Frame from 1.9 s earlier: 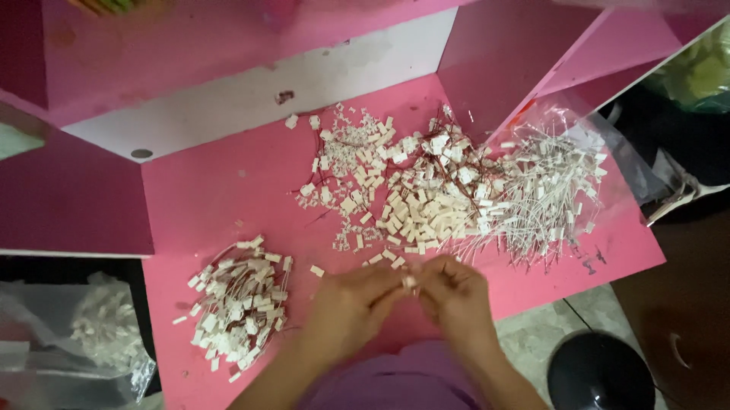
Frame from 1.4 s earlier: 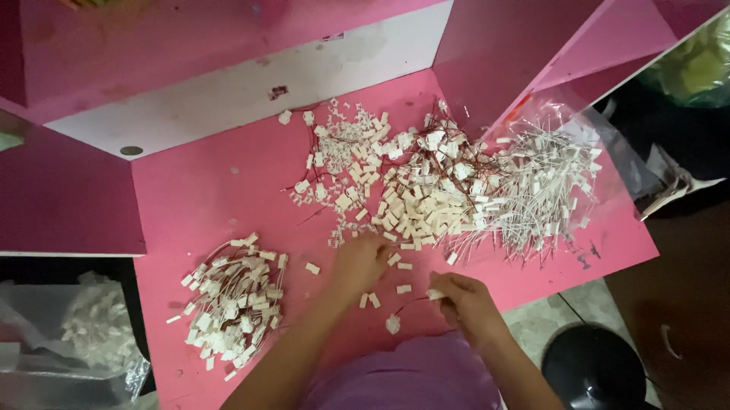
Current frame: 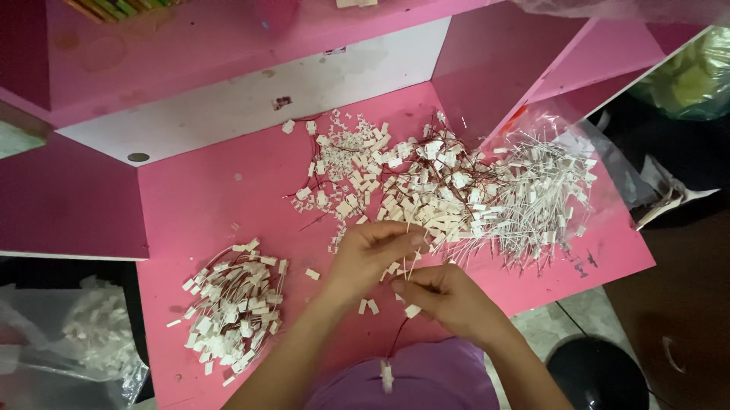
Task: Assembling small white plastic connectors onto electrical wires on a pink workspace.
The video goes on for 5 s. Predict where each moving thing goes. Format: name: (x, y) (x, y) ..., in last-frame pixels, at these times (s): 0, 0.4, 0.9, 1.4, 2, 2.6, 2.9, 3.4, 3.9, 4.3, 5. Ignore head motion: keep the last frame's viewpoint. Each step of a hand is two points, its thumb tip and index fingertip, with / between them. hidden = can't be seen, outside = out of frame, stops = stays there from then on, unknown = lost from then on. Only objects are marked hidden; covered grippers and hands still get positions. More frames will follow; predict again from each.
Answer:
red wire with white connectors: (398, 334) (410, 308) (423, 287) (423, 297) (419, 300) (428, 276) (427, 275) (428, 273) (429, 270) (424, 265) (419, 268)
white wire pair with connector: (408, 245) (397, 237) (434, 249) (439, 250) (433, 253) (428, 271) (427, 268) (428, 269) (429, 266) (421, 262) hidden
left hand: (418, 242)/(424, 235) (420, 247)/(422, 247) (432, 261)/(431, 272) (436, 262)/(444, 260) (431, 267)/(437, 271) (417, 286)/(418, 296) (415, 283)/(416, 293) (413, 285)/(412, 295) (414, 281)/(417, 293) (411, 276)/(411, 290) (412, 281)/(405, 288)
right hand: (402, 287)/(399, 299) (426, 275)/(416, 266) (460, 240)/(453, 233) (459, 245)/(447, 240) (452, 248)/(443, 252) (459, 250)/(441, 242) (457, 251)/(442, 243) (456, 248)/(444, 241) (456, 250)/(443, 242) (454, 253)/(444, 242) (434, 260)/(426, 251)

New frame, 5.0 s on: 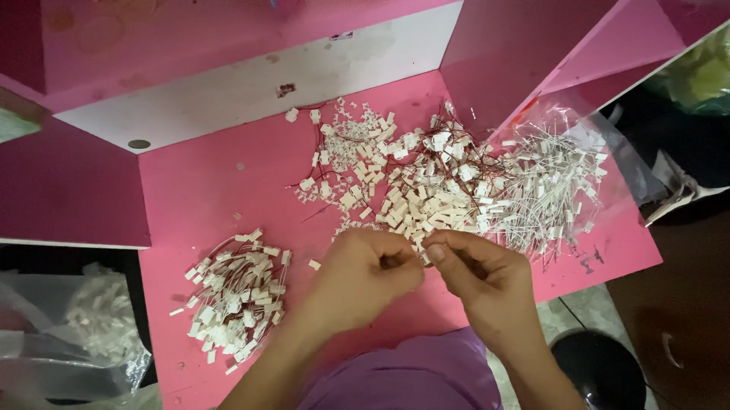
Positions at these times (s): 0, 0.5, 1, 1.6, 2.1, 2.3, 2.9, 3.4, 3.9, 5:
left hand: (415, 273)/(407, 281) (415, 271)/(405, 277) (406, 271)/(395, 275) (410, 272)/(413, 273) (412, 271)/(413, 264) (412, 269)/(414, 263) (410, 270)/(412, 258) (413, 271)/(412, 264) (415, 271)/(414, 258) (390, 269)/(396, 252)
right hand: (437, 252)/(429, 242) (432, 254)/(426, 244) (432, 252)/(425, 242) (429, 256)/(418, 252) (435, 253)/(424, 247) (435, 253)/(424, 249) (438, 250)/(425, 247) (432, 252)/(421, 253) (440, 245)/(427, 245) (448, 247)/(433, 244)

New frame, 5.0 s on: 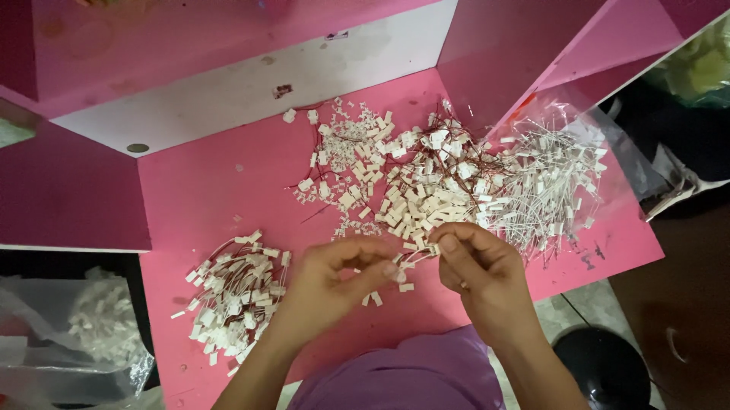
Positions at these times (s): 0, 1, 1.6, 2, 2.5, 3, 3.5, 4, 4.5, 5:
red wire with white connectors: (415, 255) (447, 276) (400, 269) (400, 279) (399, 263) (414, 264) (228, 259) hidden hidden hidden
white wire pair with connector: (411, 261) (438, 284) (389, 275) (391, 283) (396, 262) hidden hidden hidden hidden hidden
red wire with white connectors: hidden hidden hidden hidden hidden hidden hidden hidden (364, 227) (376, 269)
left hand: (390, 266)/(395, 249) (327, 240)/(327, 238) (351, 232)/(357, 226) (407, 253)/(413, 243) (410, 272)/(414, 252) (409, 274)/(413, 255) (246, 266)/(244, 257) (295, 178)/(292, 176) (365, 229)/(349, 216) (381, 228)/(394, 227)
right hand: (447, 243)/(433, 240) (466, 232)/(453, 235) (434, 247)/(421, 252) (424, 259)/(411, 266) (431, 255)/(430, 250) (424, 255)/(424, 260) (428, 244)/(418, 240) (438, 249)/(426, 249) (387, 235)/(375, 240) (384, 276)/(377, 281)

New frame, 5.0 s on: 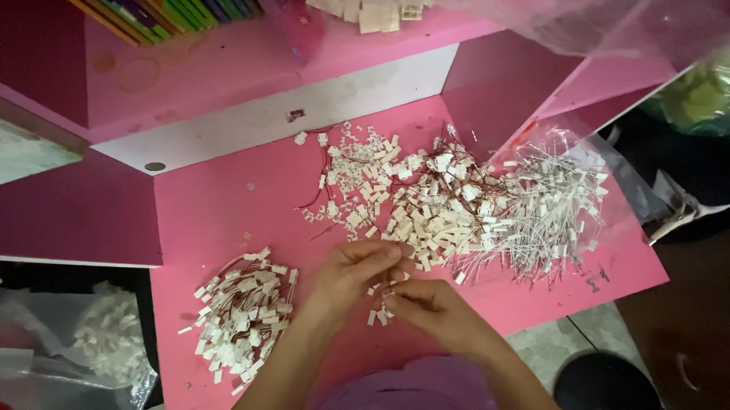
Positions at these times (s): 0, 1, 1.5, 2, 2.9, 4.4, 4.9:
red wire with white connectors: (386, 290) (427, 268) (425, 273) (431, 279) (407, 300) (417, 297) hidden
left hand: (391, 250)/(403, 250) (424, 276)/(435, 286) (402, 284)/(412, 296) (413, 294)/(419, 305) (409, 292)/(411, 305) (411, 306)/(414, 318) (402, 317)/(398, 324)
right hand: (394, 297)/(386, 303) (444, 260)/(423, 255) (456, 274)/(432, 253) (454, 274)/(443, 260) (445, 283)/(434, 274) (432, 305)/(421, 287) (422, 310)/(431, 270)

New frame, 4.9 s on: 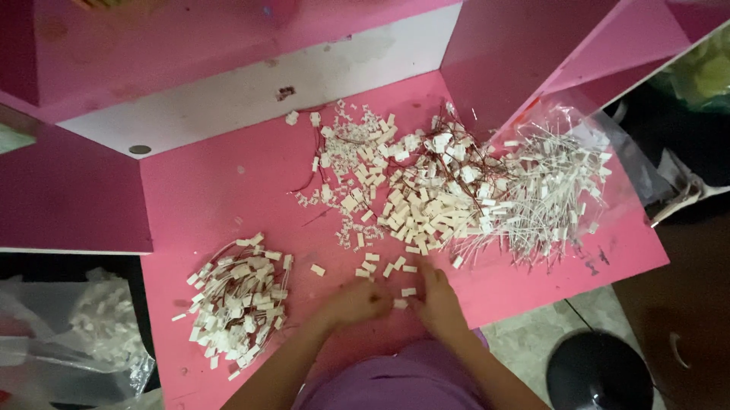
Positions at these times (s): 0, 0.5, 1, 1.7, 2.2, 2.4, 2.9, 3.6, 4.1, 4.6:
bunch of white wires with connectors: (542, 195) (542, 195) (558, 188) (585, 159) (424, 264) (390, 282) (376, 276) (426, 291) stops
left hand: (389, 304)/(386, 310) (393, 250)/(393, 254) (385, 250)/(386, 260) (367, 251)/(369, 261) (353, 255)/(359, 261) (354, 260)/(359, 267) (379, 287)/(384, 288) (346, 251)/(345, 248) (381, 245)/(386, 216) (378, 254)/(380, 237)
right hand: (409, 296)/(418, 256) (492, 224)/(495, 208) (509, 206)/(547, 216) (573, 193)/(583, 155) (443, 274)/(433, 261) (420, 285)/(399, 269) (395, 283)/(389, 265) (383, 259)/(382, 266) (396, 242)/(386, 250) (400, 245)/(391, 248)

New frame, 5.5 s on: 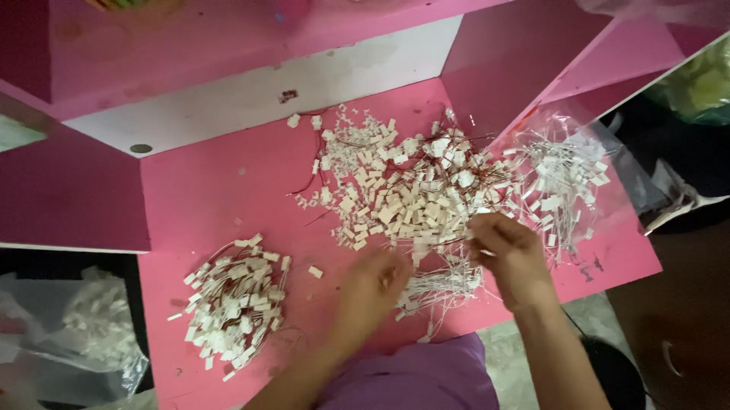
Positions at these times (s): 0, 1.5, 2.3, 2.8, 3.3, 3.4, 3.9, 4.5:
red wire with white connectors: (454, 239) (456, 301) (453, 298) (451, 302) (448, 304) (448, 303) (443, 301) (431, 278)
white wire pair with connector: hidden (420, 270) (402, 294) (420, 263) (391, 312) (389, 312) (415, 266) (378, 312)
left hand: (419, 278)/(416, 260) (424, 258)/(434, 261) (418, 269)/(438, 275) (425, 270)/(425, 283) (428, 281)/(439, 296) (427, 282)/(438, 295) (423, 267)/(431, 278) (417, 285)/(423, 298)
right hand: (462, 234)/(457, 233) (453, 246)/(439, 241) (444, 245)/(445, 255) (447, 248)/(438, 244) (443, 254)/(437, 259) (442, 255)/(437, 259) (442, 249)/(436, 258) (445, 239)/(432, 245)

